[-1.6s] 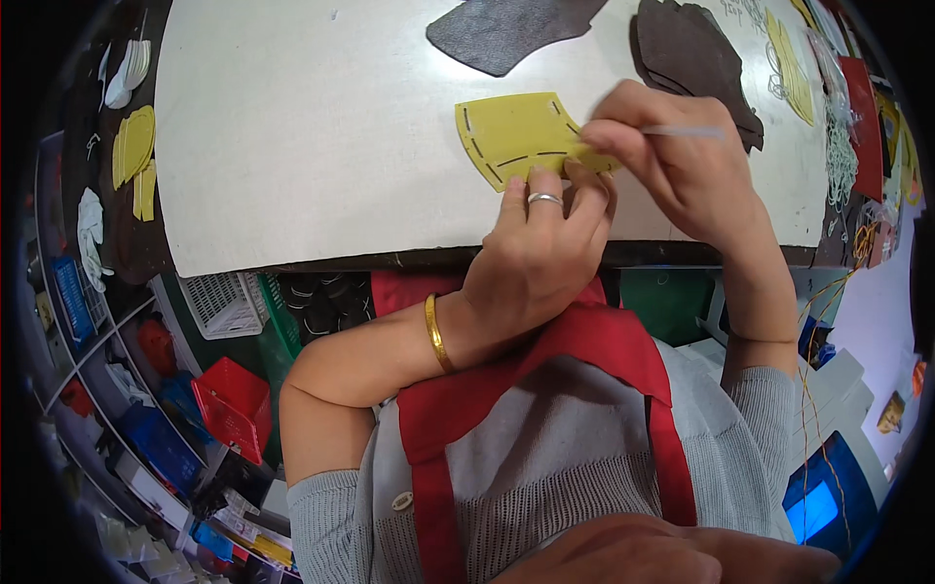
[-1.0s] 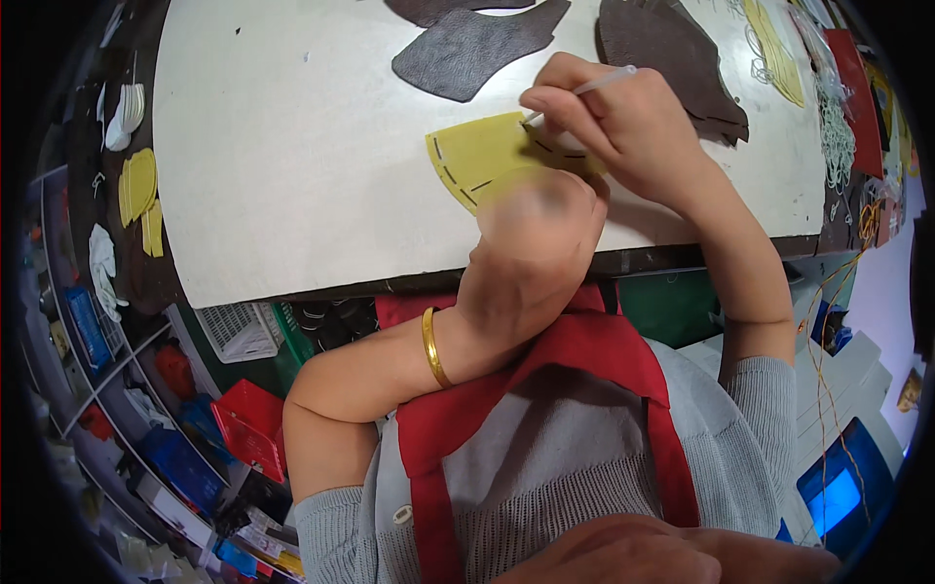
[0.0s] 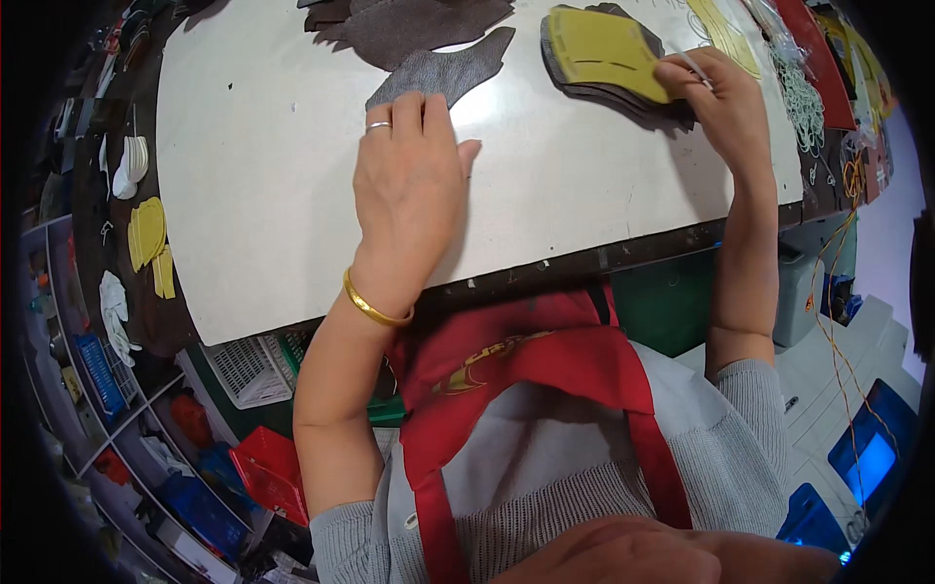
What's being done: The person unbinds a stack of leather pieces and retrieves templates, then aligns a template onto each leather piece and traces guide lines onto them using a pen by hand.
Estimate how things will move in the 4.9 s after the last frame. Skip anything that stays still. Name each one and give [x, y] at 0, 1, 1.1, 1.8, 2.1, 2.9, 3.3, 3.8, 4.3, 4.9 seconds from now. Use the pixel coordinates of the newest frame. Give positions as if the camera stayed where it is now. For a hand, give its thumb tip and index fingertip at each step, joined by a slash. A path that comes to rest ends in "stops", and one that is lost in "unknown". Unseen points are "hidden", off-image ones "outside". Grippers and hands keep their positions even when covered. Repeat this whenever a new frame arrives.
yellow slotted template: [606, 51] [479, 179] [482, 177] [441, 178] [477, 191] [475, 183] [470, 185] [474, 177] [709, 18] [483, 184]
thin white marking pen: [694, 70] [595, 111] [608, 120] [481, 179] [478, 124] [559, 184] [542, 132] [672, 89] [772, 72] [575, 164]
dark brown leather piece: [438, 77] hidden hidden hidden hidden hidden hidden hidden [616, 58] [616, 58]
dark brown leather piece: [419, 25] [419, 25] [419, 25] [419, 25] [419, 25] [419, 25] [419, 25] [419, 25] [452, 89] [493, 219]
left hand: [449, 145]/[450, 106] [471, 238]/[481, 207] [474, 237]/[486, 203] [543, 257]/[526, 210] [547, 255]/[535, 212] [548, 246]/[530, 204] [540, 230]/[530, 215] [516, 221]/[536, 185] [444, 147]/[448, 122] [471, 248]/[477, 221]
right hand: [662, 74]/[660, 70] [566, 153]/[567, 140] [572, 156]/[577, 141] [454, 205]/[463, 191] [413, 184]/[435, 158] [507, 192]/[527, 176] [498, 145]/[523, 136] [546, 146]/[554, 133] [729, 53]/[718, 44] [539, 176]/[543, 168]

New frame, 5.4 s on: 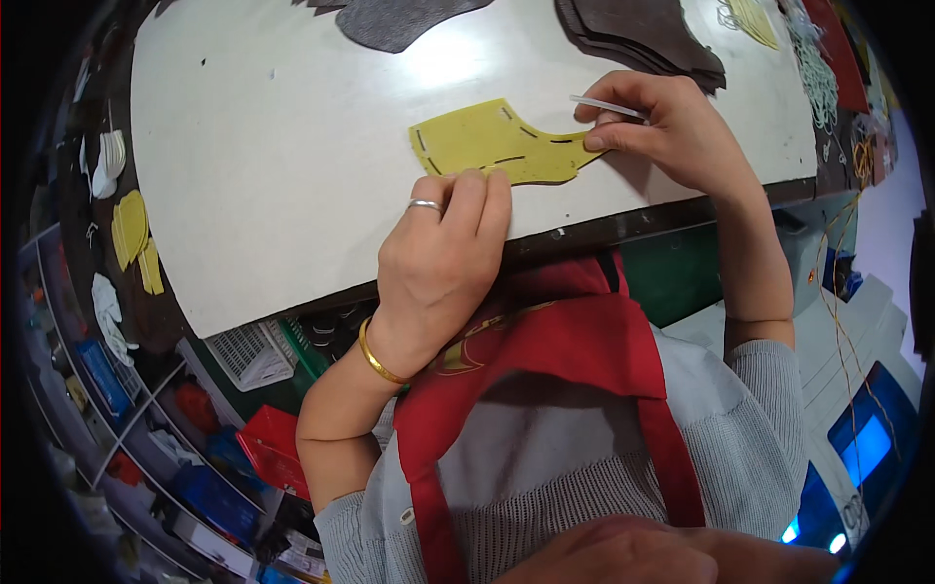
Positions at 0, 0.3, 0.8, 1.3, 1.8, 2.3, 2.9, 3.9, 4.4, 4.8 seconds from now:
yellow slotted template: [489, 145] [493, 147] [484, 148] [465, 145] [485, 148] [490, 149] [491, 148] [506, 151] [497, 152] [499, 156]
thin white marking pen: [611, 108] [613, 147] [582, 89] [534, 136] [583, 99] [696, 97] [655, 84] [598, 127] [592, 129] [633, 130]
dark brown leather piece: [402, 19] [402, 19] [402, 19] [402, 19] [402, 19] [402, 19] [402, 19] [511, 192] hidden hidden
left hand: [480, 212]/[497, 175] [490, 214]/[543, 170] [546, 225]/[546, 177] [571, 232]/[552, 184] [561, 212]/[552, 178] [545, 207]/[564, 167] [534, 202]/[560, 162] [480, 217]/[486, 193] [487, 220]/[502, 185] [496, 225]/[537, 180]
right hand: [590, 137]/[587, 111] [596, 151]/[600, 126] [516, 127]/[525, 121] [455, 182]/[480, 149] [522, 114]/[538, 106] [644, 86]/[639, 102] [638, 72]/[611, 91] [570, 143]/[575, 140] [580, 146]/[586, 127] [612, 141]/[623, 122]

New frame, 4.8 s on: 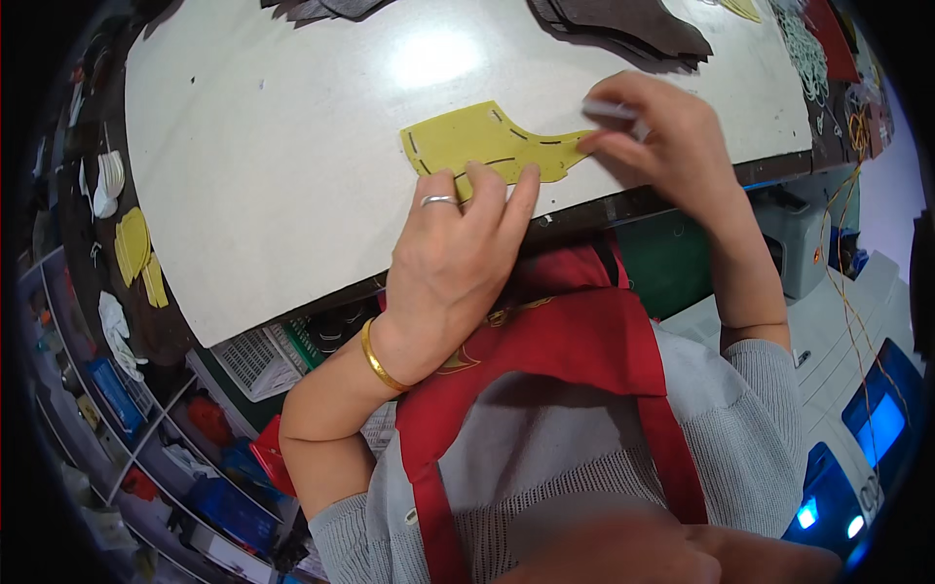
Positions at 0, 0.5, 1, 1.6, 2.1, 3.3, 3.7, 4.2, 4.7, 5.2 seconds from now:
yellow slotted template: [479, 147] [431, 142] [470, 147] [473, 149] [469, 142] [463, 147] [462, 145] [417, 145] [457, 145] [456, 149]
thin white marking pen: [614, 111] [470, 145] [541, 169] [586, 111] hidden [557, 124] [595, 111] [445, 138] [533, 156] [567, 101]
left hand: [482, 217]/[519, 168] [555, 231]/[544, 179] [559, 221]/[541, 178] [553, 207]/[546, 177] [527, 190]/[530, 170] [464, 217]/[474, 182] [469, 212]/[501, 157] [547, 224]/[532, 189] [553, 212]/[531, 170] [540, 197]/[529, 173]
right hand: [593, 124]/[603, 103] [434, 186]/[447, 169] [486, 179]/[507, 159] [534, 119]/[565, 112] [558, 114]/[561, 103] [545, 131]/[536, 119] [582, 113]/[580, 90] [431, 180]/[418, 156] [479, 168]/[501, 144] [522, 104]/[542, 95]

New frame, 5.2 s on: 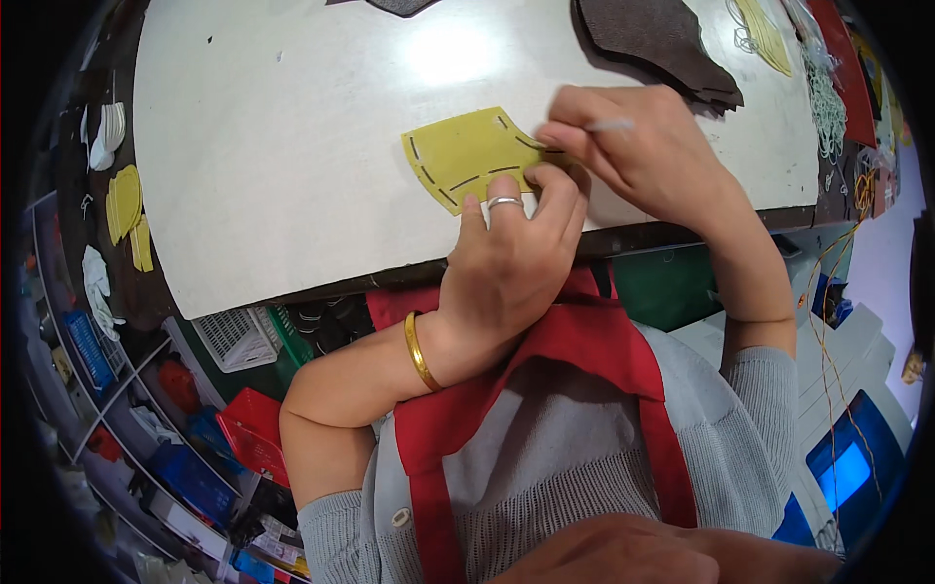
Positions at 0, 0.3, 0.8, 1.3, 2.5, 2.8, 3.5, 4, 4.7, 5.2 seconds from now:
yellow slotted template: [473, 155] [481, 152] [523, 69] [627, 24] [488, 150] [432, 149] [481, 149] [483, 149] outside [465, 138]
thin white marking pen: [596, 127] [679, 102] [604, 147] [765, 116] [664, 115] [466, 138] [586, 89] [694, 101] [802, 75] [575, 127]
dark brown leather piece: hidden hidden [547, 36] [660, 31] [660, 31] [660, 31] [660, 31] [660, 31] hidden hidden
dark brown leather piece: [402, 6] [402, 6] [402, 6] [503, 138] hidden hidden hidden hidden [646, 28] [646, 28]
dark brown leather piece: hidden hidden hidden hidden hidden hidden hidden hidden [461, 53] [507, 180]
left hand: [551, 216]/[543, 190] [536, 203]/[555, 171] [531, 153]/[530, 149] [464, 187]/[479, 162] [524, 229]/[535, 183] [549, 240]/[546, 192] [550, 226]/[549, 189] [527, 210]/[562, 170] [448, 112]/[446, 97] [450, 208]/[457, 178]
right hand: [551, 122]/[572, 117] [612, 116]/[623, 116] [591, 143]/[603, 120] [699, 89]/[689, 80] [590, 109]/[590, 91] [429, 166]/[441, 148] [525, 102]/[536, 101] [615, 109]/[627, 121] [753, 55]/[741, 42] [548, 132]/[542, 119]

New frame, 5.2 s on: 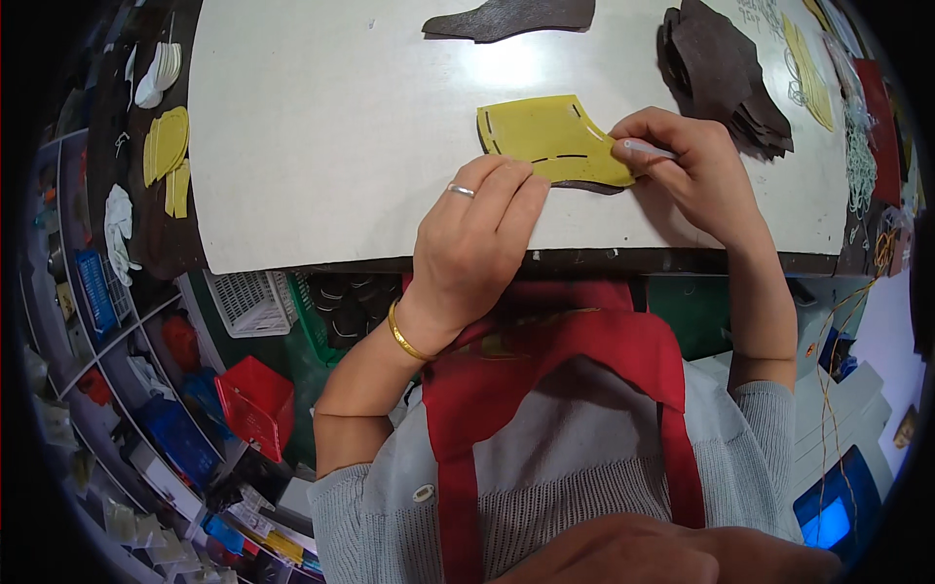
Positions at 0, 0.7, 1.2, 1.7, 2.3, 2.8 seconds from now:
yellow slotted template: [548, 140] [550, 144] [547, 144] [544, 143] [535, 143] [580, 118]
thin white marking pen: [647, 149] [663, 160] [516, 151] [674, 129] [704, 162] hidden
dark brown leather piece: [581, 187] hidden hidden hidden hidden [572, 79]
left hand: [523, 204]/[536, 177] [537, 215]/[582, 176] [599, 246]/[599, 209] [601, 232]/[599, 196] [583, 214]/[609, 178] [590, 209]/[614, 189]
right hand: [624, 149]/[618, 137] [650, 152]/[661, 133] [496, 151]/[496, 134] [598, 142]/[621, 135] [668, 146]/[685, 149] [655, 138]/[653, 127]

